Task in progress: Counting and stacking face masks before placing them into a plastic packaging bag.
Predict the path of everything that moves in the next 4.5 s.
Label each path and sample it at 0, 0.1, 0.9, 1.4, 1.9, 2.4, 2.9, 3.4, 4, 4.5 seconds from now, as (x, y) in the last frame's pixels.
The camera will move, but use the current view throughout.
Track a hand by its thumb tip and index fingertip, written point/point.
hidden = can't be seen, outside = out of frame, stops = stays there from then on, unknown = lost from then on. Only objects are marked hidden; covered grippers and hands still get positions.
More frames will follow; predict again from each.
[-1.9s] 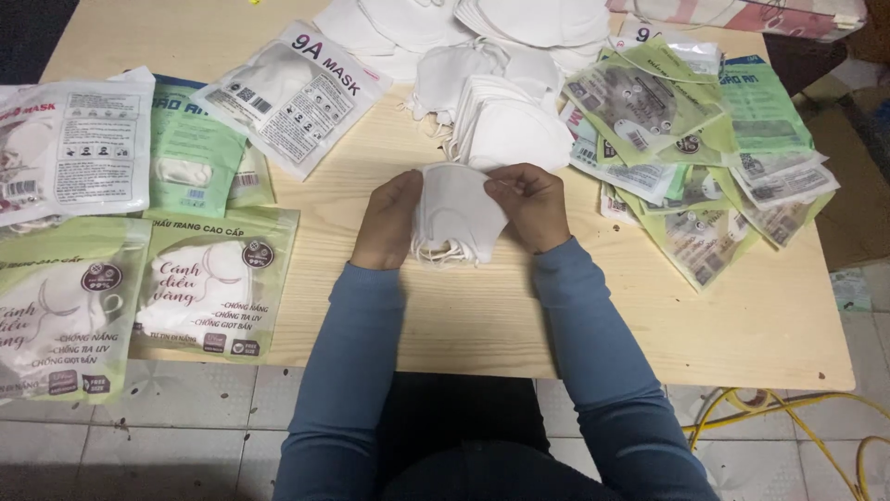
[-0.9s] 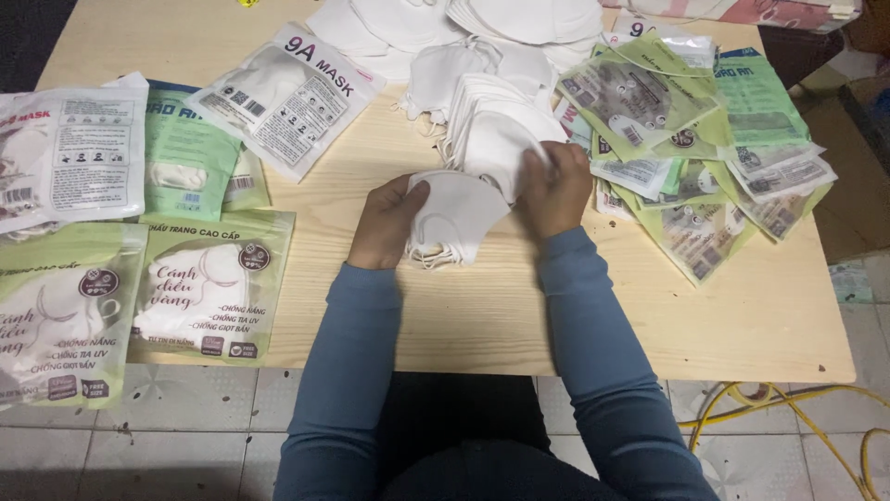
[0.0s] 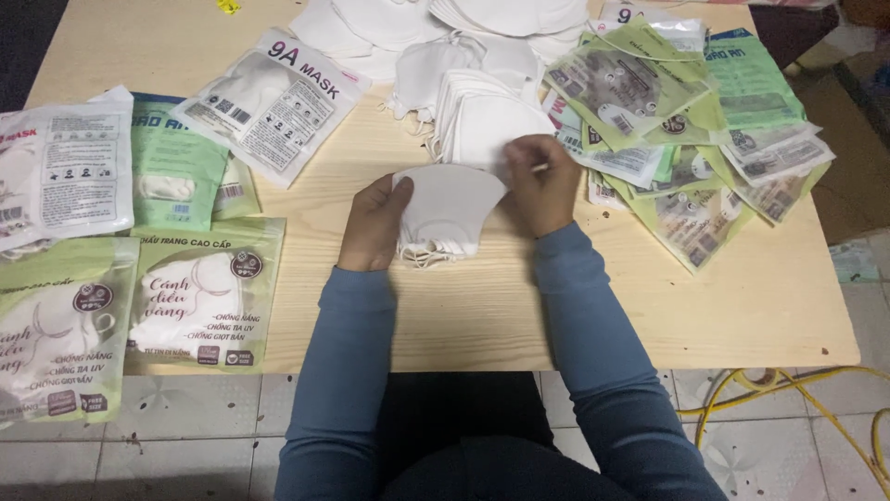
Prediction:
stack of white face masks: (446, 210) (449, 211) (446, 214) (442, 214) (443, 215) (436, 234) (441, 219) stops
white face mask: (498, 129) (498, 129) (498, 129) (498, 129) (493, 147) (458, 195) (446, 206) hidden hidden hidden
white face mask: hidden hidden hidden hidden hidden (504, 134) (504, 134) (504, 134) (525, 132) (450, 209)
right hand: (508, 148)/(515, 145) (517, 148)/(535, 130) (515, 162)/(534, 136) (515, 153)/(536, 138) (526, 148)/(531, 138) (487, 181)/(492, 173) (465, 193)/(472, 188) (510, 164)/(532, 126) (564, 136)/(561, 135) (478, 181)/(479, 173)

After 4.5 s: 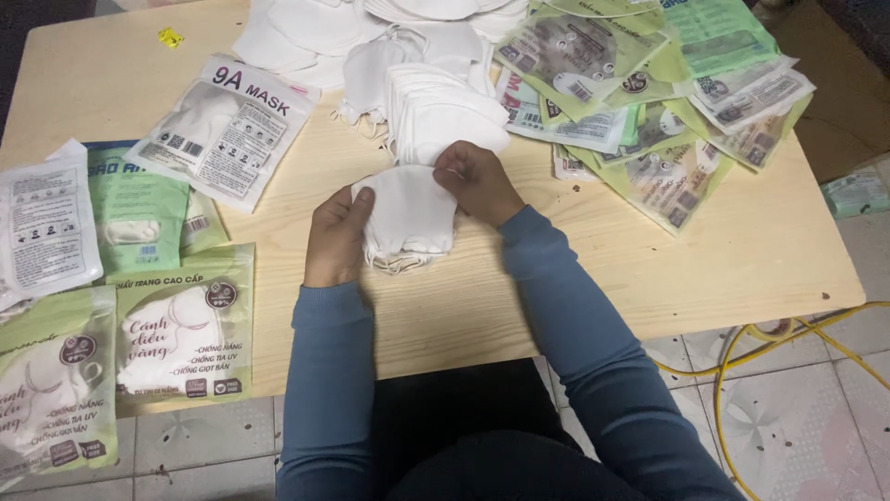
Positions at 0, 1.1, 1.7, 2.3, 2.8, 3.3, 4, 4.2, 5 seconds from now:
white face mask: (458, 122) (466, 115) (410, 208) hidden hidden hidden hidden hidden hidden
white face mask: hidden hidden (452, 125) (452, 125) (469, 129) (407, 194) hidden hidden hidden
left hand: (371, 189)/(378, 178) (368, 188)/(374, 178) (379, 191)/(382, 179) (375, 192)/(378, 178) (374, 192)/(375, 176) (361, 184)/(366, 176) (382, 202)/(386, 183) (376, 200)/(388, 194) (376, 187)/(379, 181)
right hand: (439, 174)/(438, 165) (511, 110)/(516, 110) (441, 183)/(439, 173) (478, 151)/(491, 118) (488, 123)/(500, 110) (420, 185)/(431, 166) (478, 151)/(495, 124) (502, 117)/(503, 118) (415, 263)/(415, 217)

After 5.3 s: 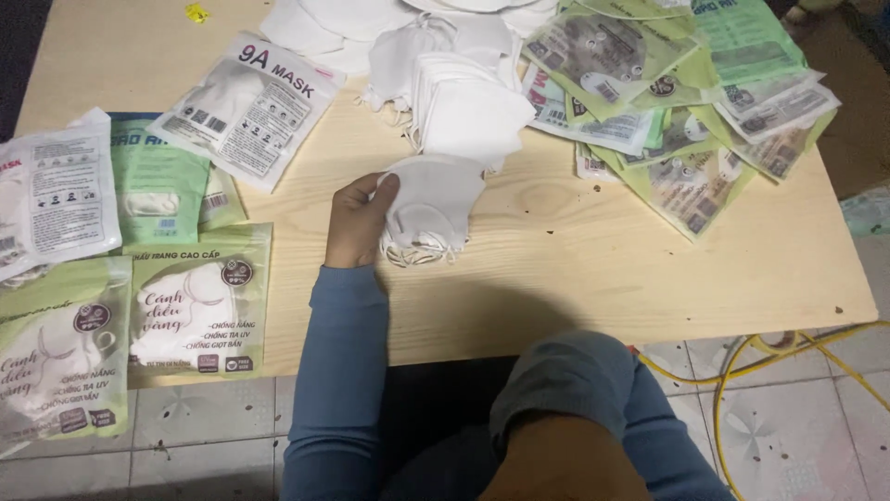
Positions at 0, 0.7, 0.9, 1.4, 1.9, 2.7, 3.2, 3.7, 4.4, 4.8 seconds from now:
stack of white face masks: (431, 206) (431, 213) (432, 218) (429, 219) (416, 221) (431, 215) (425, 208) (414, 211) (424, 213) (422, 206)
white face mask: (477, 120) (477, 120) (477, 120) (455, 132) (451, 167) hidden hidden hidden hidden hidden
white face mask: hidden hidden hidden hidden hidden (469, 122) (488, 114) (476, 199) (425, 195) hidden
left hand: (396, 177)/(401, 172) (396, 180)/(399, 176) (398, 186)/(401, 181) (395, 188)/(398, 184) (391, 184)/(396, 183) (399, 182)/(404, 176) (382, 177)/(383, 168) (381, 179)/(383, 165) (385, 181)/(388, 165) (379, 181)/(376, 156)
right hand: (456, 234)/(465, 197) (469, 124)/(484, 109) (486, 151)/(508, 113) (501, 136)/(511, 138) (501, 135)/(509, 131) (486, 148)/(509, 112) (531, 109)/(530, 110) (486, 168)/(489, 154) (447, 162)/(453, 157) (487, 154)/(506, 107)

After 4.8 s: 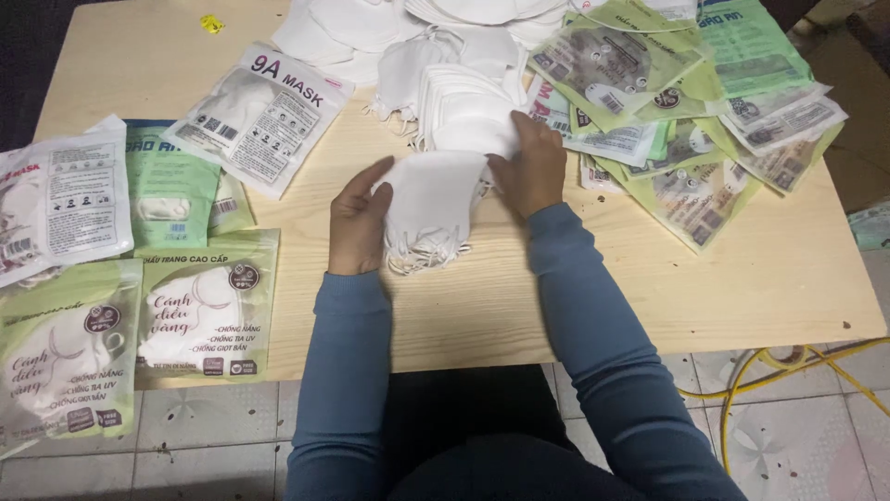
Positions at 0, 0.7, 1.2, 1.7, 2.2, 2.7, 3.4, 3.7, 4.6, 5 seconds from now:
white face mask: (477, 124) (436, 192) hidden hidden hidden hidden hidden hidden hidden hidden
white face mask: hidden (484, 125) (484, 125) (489, 133) (439, 188) hidden hidden hidden hidden hidden
white face mask: hidden hidden hidden hidden (480, 120) (480, 120) (472, 133) (508, 124) hidden hidden
left hand: (389, 185)/(386, 160) (393, 182)/(399, 181) (398, 186)/(402, 180) (386, 181)/(392, 171) (384, 178)/(396, 171) (388, 179)/(396, 171) (374, 178)/(387, 178) (386, 182)/(397, 184) (397, 191)/(405, 179) (398, 191)/(406, 182)
right hand: (494, 159)/(514, 113) (459, 168)/(462, 167) (502, 154)/(533, 103) (534, 124)/(535, 123) (476, 154)/(480, 149) (476, 146)/(484, 141) (515, 147)/(517, 143) (550, 117)/(557, 125) (505, 150)/(512, 137) (511, 149)/(515, 137)

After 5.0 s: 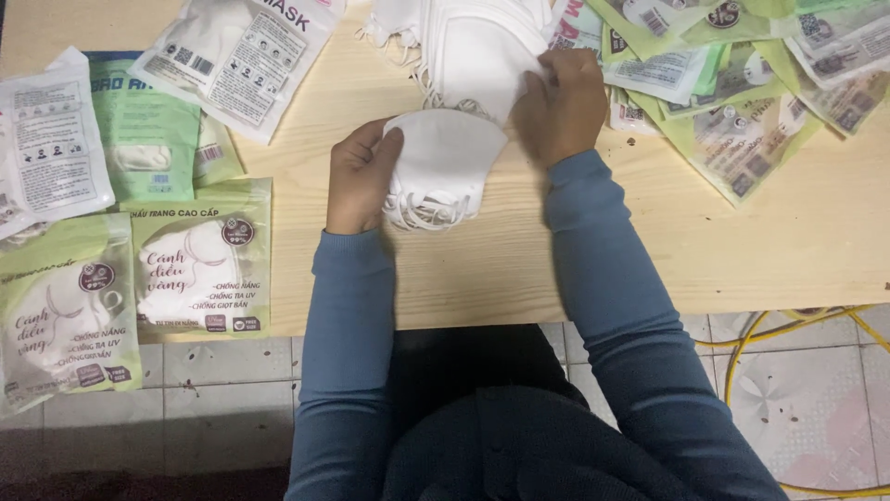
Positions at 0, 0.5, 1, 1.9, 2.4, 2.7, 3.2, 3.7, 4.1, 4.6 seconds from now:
stack of white face masks: (439, 166) (426, 170) (439, 163) (442, 159) (441, 162) (443, 161) (443, 160) (438, 160) (434, 197) (438, 196)
small bunch of white face masks: hidden hidden hidden hidden hidden (485, 45) (481, 49) (520, 64) (461, 121) (446, 127)
white face mask: (485, 61) (485, 99) (444, 139) hidden hidden hidden hidden hidden hidden hidden
white face mask: hidden hidden (487, 47) (517, 31) (444, 145) (446, 143) hidden hidden hidden hidden
left hand: (399, 132)/(409, 122) (396, 130)/(408, 120) (399, 131)/(408, 115) (403, 140)/(395, 103) (381, 116)/(397, 136) (397, 129)/(408, 124) (398, 130)/(401, 116) (384, 121)/(394, 111) stops
right hand: (532, 78)/(538, 62) (533, 68)/(542, 64) (476, 99)/(490, 110) (572, 35)/(578, 39) (487, 111)/(495, 115) (485, 109)/(489, 113) (523, 85)/(539, 88) (576, 35)/(589, 26) (510, 69)/(513, 66) (492, 80)/(490, 71)

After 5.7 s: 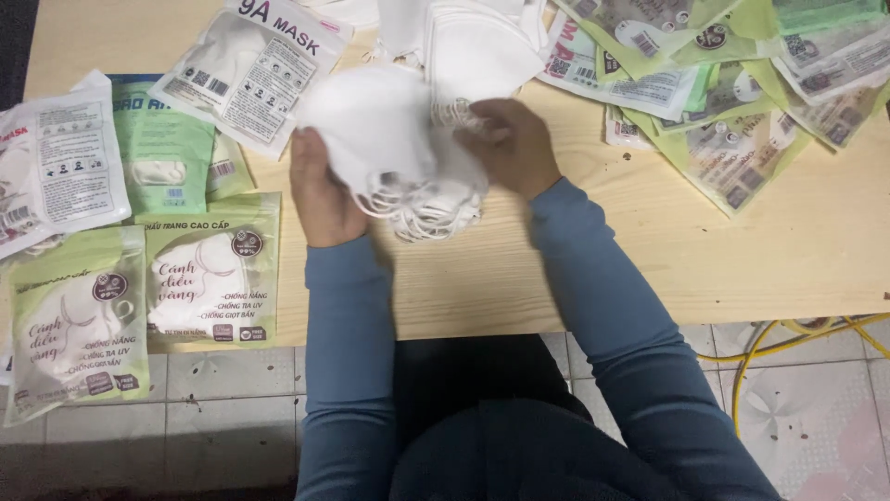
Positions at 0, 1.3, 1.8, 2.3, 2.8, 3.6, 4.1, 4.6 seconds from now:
small bunch of white face masks: (369, 132) (408, 164) (429, 175) (424, 163) (418, 162) (400, 178) (431, 172) (427, 164)
white face mask: hidden (489, 117) (433, 158) hidden hidden hidden hidden hidden
white face mask: hidden hidden (492, 91) (492, 91) (492, 91) (450, 145) (434, 159) hidden
left hand: (307, 124)/(320, 108) (373, 134)/(388, 128) (403, 139)/(409, 122) (375, 137)/(383, 121) (373, 137)/(381, 122) (378, 137)/(390, 123) (395, 141)/(400, 124) (381, 139)/(388, 124)
right hand: (458, 133)/(471, 105) (496, 110)/(498, 118) (425, 164)/(442, 149) (498, 110)/(530, 58) (500, 108)/(522, 80) (479, 112)/(486, 113) (466, 118)/(469, 110) (504, 109)/(518, 79)

